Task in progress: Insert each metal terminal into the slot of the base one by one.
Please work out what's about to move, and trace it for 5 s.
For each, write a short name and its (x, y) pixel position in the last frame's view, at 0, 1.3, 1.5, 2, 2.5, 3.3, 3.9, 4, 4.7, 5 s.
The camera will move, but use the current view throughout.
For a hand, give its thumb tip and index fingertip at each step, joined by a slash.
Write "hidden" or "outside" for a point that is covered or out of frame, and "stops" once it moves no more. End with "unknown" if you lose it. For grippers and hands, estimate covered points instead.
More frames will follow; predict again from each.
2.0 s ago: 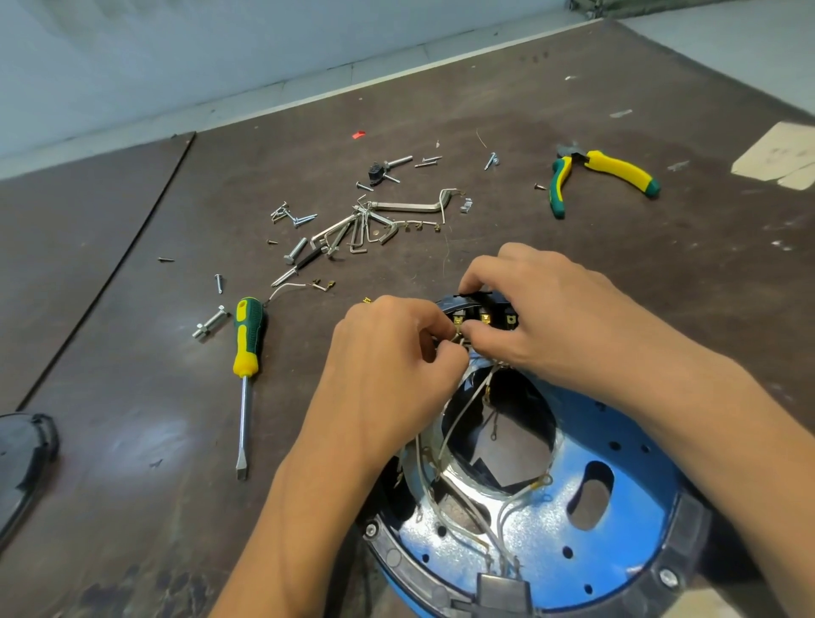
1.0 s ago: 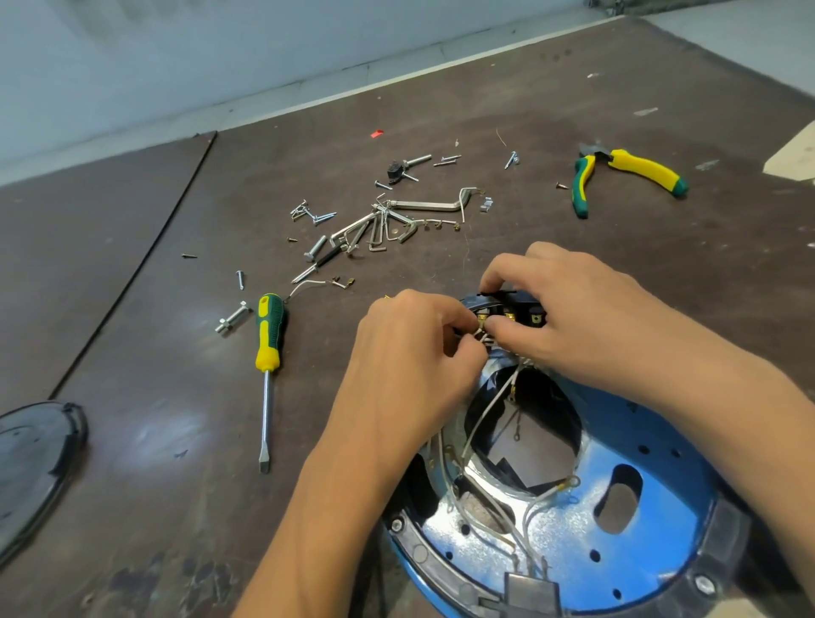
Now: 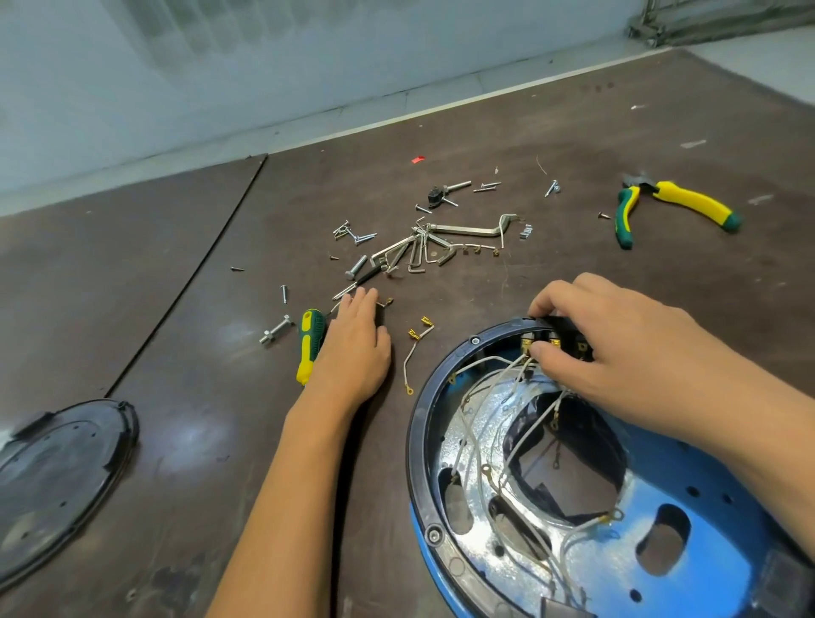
short white wire with brass terminals: (382, 305) (564, 287) (570, 298) (595, 360) (591, 370) (586, 370) (591, 365) stops
left hand: (381, 326)/(376, 293) (539, 295)/(536, 243) (561, 308)/(557, 263) (575, 355)/(585, 302) (578, 365)/(576, 320) (570, 359)/(581, 310) (571, 358)/(585, 305) (571, 360)/(585, 305) (569, 357)/(578, 305) (567, 359)/(578, 307)
right hand: (528, 342)/(524, 321) (569, 254)/(553, 259) (567, 288)/(557, 278) (587, 366)/(571, 304) (569, 382)/(544, 328) (574, 368)/(547, 326) (584, 357)/(568, 320) (584, 357)/(566, 319) (582, 356)/(563, 321) (584, 356)/(555, 314)

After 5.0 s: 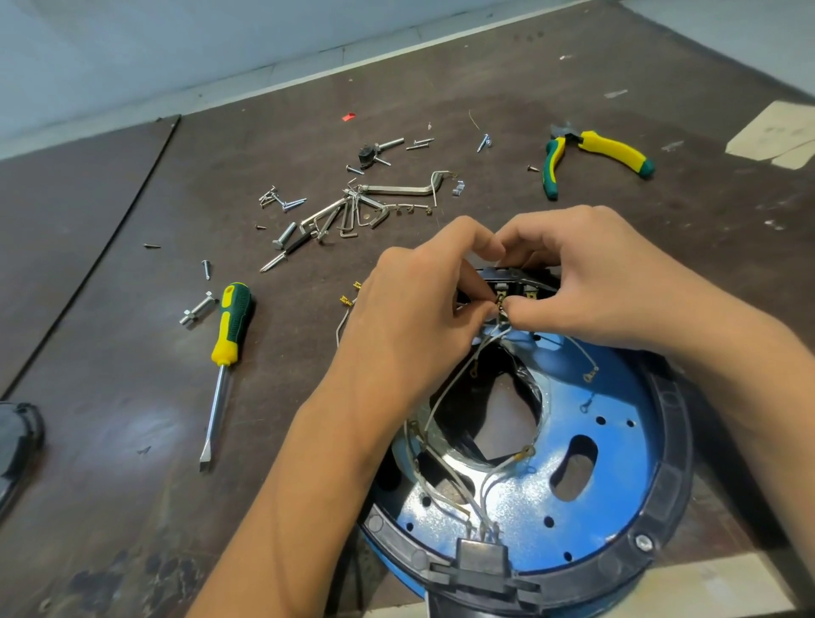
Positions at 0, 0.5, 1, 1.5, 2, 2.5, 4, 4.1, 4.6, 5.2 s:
short white wire with brass terminals: (502, 311) (500, 311) (505, 310) (505, 307) (511, 306) (519, 309) stops
left hand: (488, 311)/(495, 257) (488, 311)/(495, 259) (495, 310)/(500, 258) (500, 307)/(501, 256) (502, 306)/(511, 280) (502, 308)/(529, 303) (504, 310)/(521, 306) stops
right hand: (501, 305)/(475, 266) (498, 305)/(480, 273) (503, 301)/(487, 275) (504, 296)/(479, 273) (524, 304)/(486, 263) (540, 306)/(503, 256) (538, 315)/(495, 262) (538, 313)/(492, 260) (535, 314)/(497, 260) (532, 312)/(499, 251)

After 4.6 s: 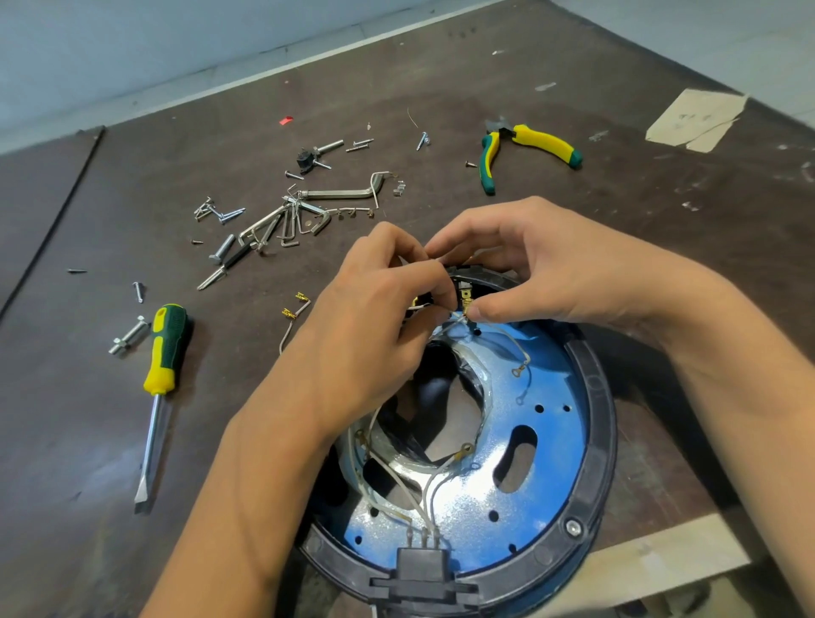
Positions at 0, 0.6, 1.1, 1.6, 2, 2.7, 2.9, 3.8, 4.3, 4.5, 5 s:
left hand: (438, 310)/(454, 304) (435, 308)/(453, 303) (468, 314)/(453, 306) (455, 310)/(453, 302) (454, 309)/(453, 300) (447, 314)/(456, 299) (443, 315)/(451, 298) (446, 309)/(461, 298) (446, 306)/(460, 298) (443, 306)/(458, 298) (464, 318)/(460, 308)
right hand: (470, 313)/(427, 262) (467, 311)/(429, 253) (467, 314)/(434, 251) (474, 310)/(433, 260) (472, 304)/(431, 260) (474, 300)/(433, 252) (473, 300)/(442, 261) (472, 299)/(463, 261) (474, 301)/(456, 260) (476, 299)/(451, 262) (473, 306)/(444, 264)

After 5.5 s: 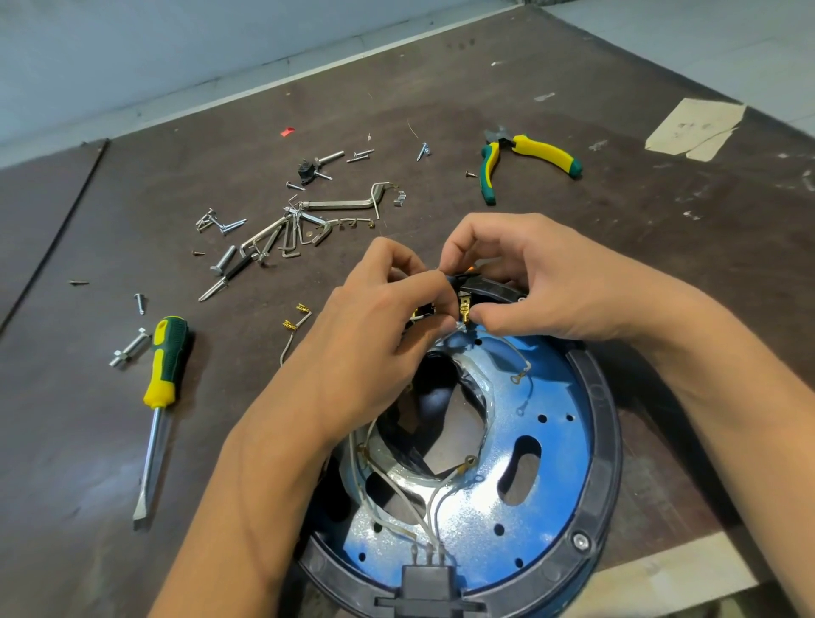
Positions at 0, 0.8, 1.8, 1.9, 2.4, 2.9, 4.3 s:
round blue and black appliance base: (461, 445) (461, 444) (462, 443) (461, 443) (463, 427) (461, 425) (422, 446)
short white wire with brass terminals: (460, 324) (459, 321) (458, 317) (459, 317) (446, 299) (444, 300) (409, 317)
left hand: (454, 321)/(458, 312) (442, 313)/(454, 304) (452, 312)/(435, 268) (453, 315)/(434, 258) (435, 297)/(428, 246) (432, 291)/(428, 254) (264, 479)/(262, 408)
right hand: (471, 316)/(444, 275) (475, 312)/(442, 267) (477, 309)/(444, 268) (474, 310)/(441, 264) (466, 292)/(442, 249) (447, 307)/(430, 258) (537, 532)/(560, 318)

